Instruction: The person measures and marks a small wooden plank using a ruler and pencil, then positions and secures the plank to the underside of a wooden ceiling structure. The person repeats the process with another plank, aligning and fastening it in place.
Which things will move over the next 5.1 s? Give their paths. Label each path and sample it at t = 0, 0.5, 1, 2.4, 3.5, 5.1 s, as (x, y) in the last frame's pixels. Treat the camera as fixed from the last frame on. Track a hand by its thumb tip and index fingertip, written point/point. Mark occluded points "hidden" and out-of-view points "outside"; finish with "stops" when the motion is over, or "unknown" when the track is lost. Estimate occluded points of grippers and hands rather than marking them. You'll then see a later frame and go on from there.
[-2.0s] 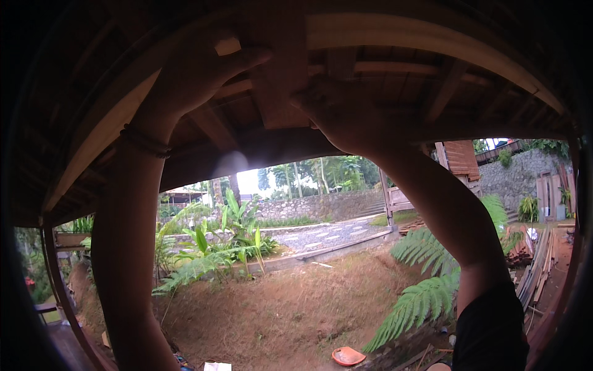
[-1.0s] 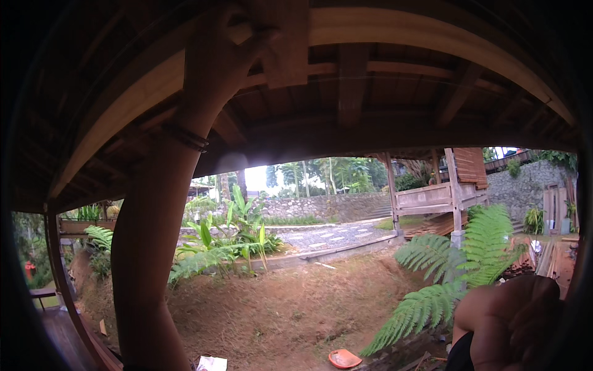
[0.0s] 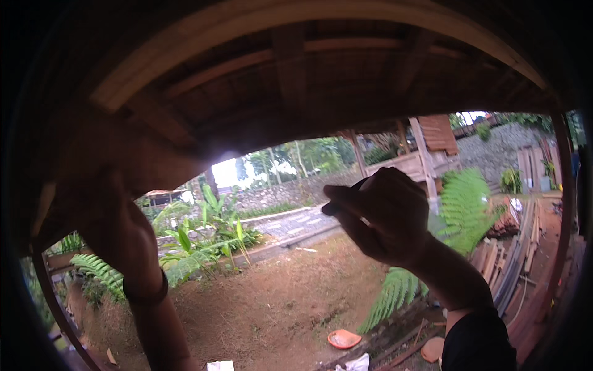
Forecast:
small wooden plank: (125, 158) outside outside hidden (560, 293) hidden
steel try square ruler with orange handle: hidden hidden hidden (568, 276) (557, 278) hidden
left hand: (109, 184)/(89, 162) outside outside unknown
right hand: (336, 213)/(327, 198) outside unknown

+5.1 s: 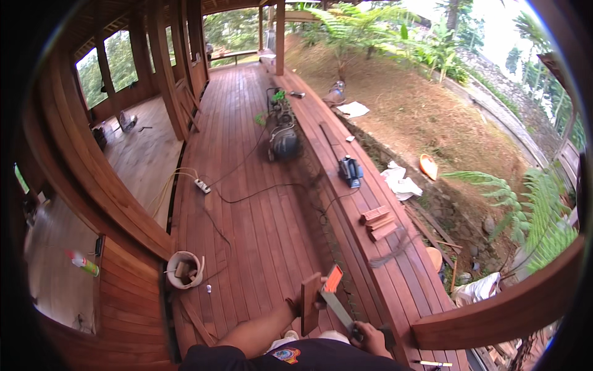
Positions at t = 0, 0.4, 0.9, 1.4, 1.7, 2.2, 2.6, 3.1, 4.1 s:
small wooden plank: (310, 302) (293, 215) (274, 130) (313, 69) (350, 21) outside outside outside outside
steel try square ruler with orange handle: (335, 304) (338, 201) (352, 104) (410, 55) (422, 17) outside outside outside outside
green pencil: (357, 333) (358, 226) (358, 121) hidden hidden hidden hidden hidden hidden
left hand: (325, 287)/(336, 296) (289, 197)/(301, 205) (279, 122)/(286, 126) (317, 61)/(321, 61) (350, 14)/(353, 14) outside outside outside outside
right hand: (352, 343)/(356, 329) (353, 226)/(353, 222) (352, 119)/(359, 116) (382, 59)/(382, 61) (392, 21)/(392, 22) outside outside outside outside

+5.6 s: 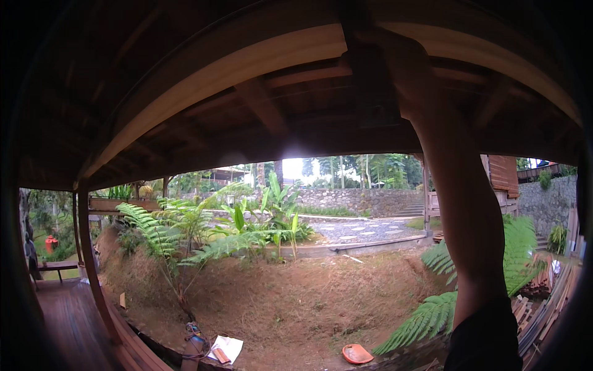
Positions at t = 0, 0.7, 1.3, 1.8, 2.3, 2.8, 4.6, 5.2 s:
small wooden plank: hidden (289, 42) (280, 19) (263, 311) (271, 337) (276, 352) hidden hidden
steel try square ruler with orange handle: (364, 51) (359, 48) (344, 41) (362, 53) (371, 56) (386, 57) (388, 90) (342, 37)
left hand: outside (307, 0)/outside outside (282, 272)/(278, 281) outside (276, 366)/(273, 357) (189, 254)/(192, 241) outside
right hand: (358, 31)/(346, 41) (354, 27)/(343, 36) (347, 15)/(335, 26) (356, 26)/(349, 32) (361, 17)/(350, 25) (380, 27)/(371, 34) (357, 30)/(346, 39) (334, 22)/(328, 30)

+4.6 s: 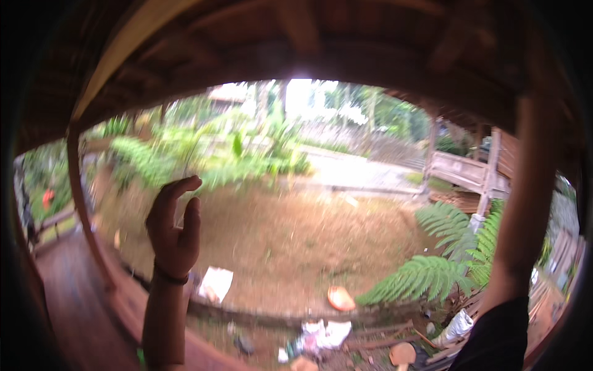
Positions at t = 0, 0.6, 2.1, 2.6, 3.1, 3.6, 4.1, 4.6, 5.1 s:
steel try square ruler with orange handle: (511, 51) outside outside outside outside outside outside stops

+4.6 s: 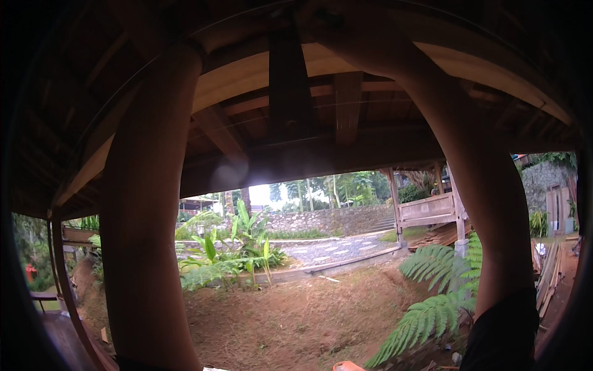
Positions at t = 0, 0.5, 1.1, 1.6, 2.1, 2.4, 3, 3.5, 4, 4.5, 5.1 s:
steel try square ruler with orange handle: (289, 74) (292, 76) (294, 75) (295, 76) (294, 75) (294, 75) (294, 74) (287, 68) (238, 138) (255, 367) outside
left hand: (293, 19)/(281, 9) (296, 22)/(283, 7) (301, 19)/(287, 0) (300, 20)/(294, 3) unknown
right hand: (313, 27)/(313, 29) outside/(318, 2) outside/(310, 5) outside (309, 3)/(322, 13) outside (319, 11)/(312, 11) (291, 97)/(282, 99) (262, 203)/(260, 202) outside outside

